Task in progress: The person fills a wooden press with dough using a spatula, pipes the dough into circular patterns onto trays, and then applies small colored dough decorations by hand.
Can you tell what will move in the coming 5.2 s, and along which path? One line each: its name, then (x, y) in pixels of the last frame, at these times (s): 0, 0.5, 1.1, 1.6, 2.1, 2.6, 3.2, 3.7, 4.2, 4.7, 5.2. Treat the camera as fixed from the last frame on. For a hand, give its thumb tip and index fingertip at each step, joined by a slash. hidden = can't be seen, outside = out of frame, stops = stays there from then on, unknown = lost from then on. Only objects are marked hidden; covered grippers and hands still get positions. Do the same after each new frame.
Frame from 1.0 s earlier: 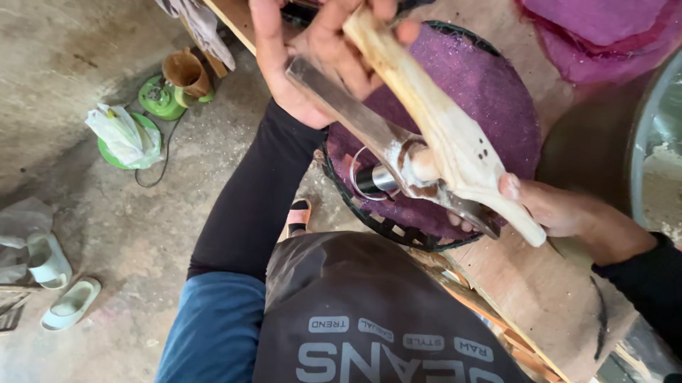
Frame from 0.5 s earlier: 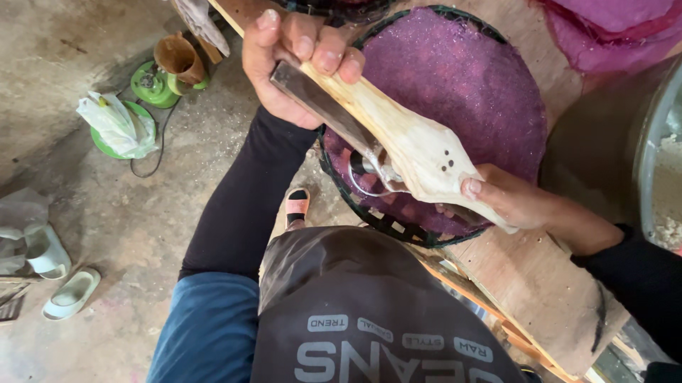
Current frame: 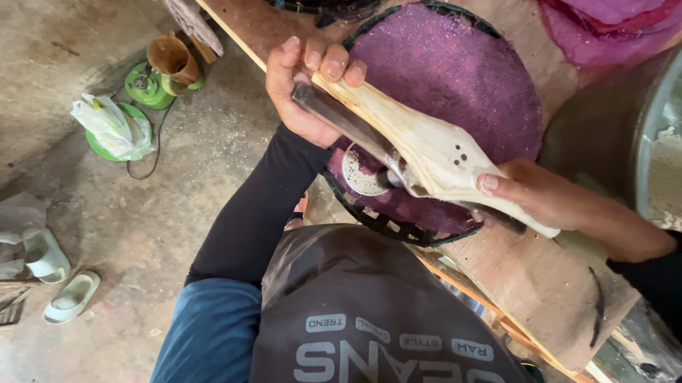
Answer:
pale wooden press plunger: (426, 152) (392, 142) (404, 140) (414, 129) (355, 115) (354, 113) (482, 210) outside outside outside outside
dark wooden press base with metal cylinder: (386, 157) (339, 133) (350, 127) (355, 109) (247, 103) (252, 98) (385, 181) (504, 187) (484, 194) (582, 236) outside
white ring mold: (365, 169) (365, 169) (365, 169) (365, 169) (369, 187) (413, 188) hidden hidden hidden hidden hidden
dark metal spatula: hidden hidden hidden outside outside outside outside outside outside outside (602, 255)
left hand: (289, 37)/(305, 64) (235, 10)/(260, 46) (264, 20)/(285, 58) (396, 175)/(417, 96) (378, 155)/(373, 110) (378, 153)/(375, 108) (525, 202)/(543, 171) (481, 208)/(506, 180) (456, 235)/(497, 207) (584, 288)/(646, 232) outside
right hand: (479, 181)/(479, 211) (438, 179)/(440, 186) (452, 178)/(449, 182) (472, 187)/(459, 182) (364, 203)/(384, 158) (398, 206)/(436, 145) outside outside outside outside (616, 267)/(629, 260)

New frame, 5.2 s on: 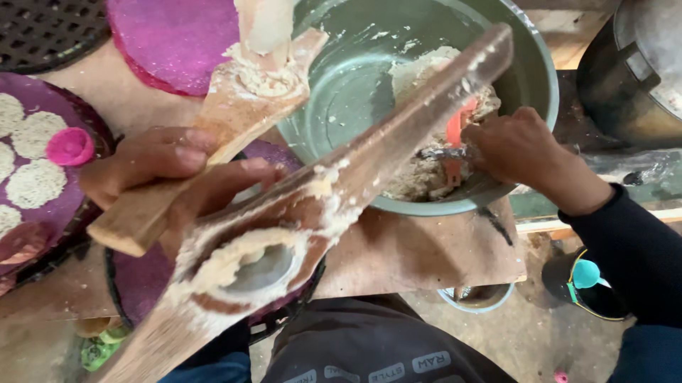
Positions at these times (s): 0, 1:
pale wooden press plunger: (243, 96) (332, 73)
dark wooden press base with metal cylinder: (272, 245) (374, 172)
dark metal spatula: (453, 154) (512, 160)
left hand: (291, 155)/(244, 118) (377, 111)/(333, 98)
right hand: (469, 152)/(471, 139) (474, 172)/(474, 168)

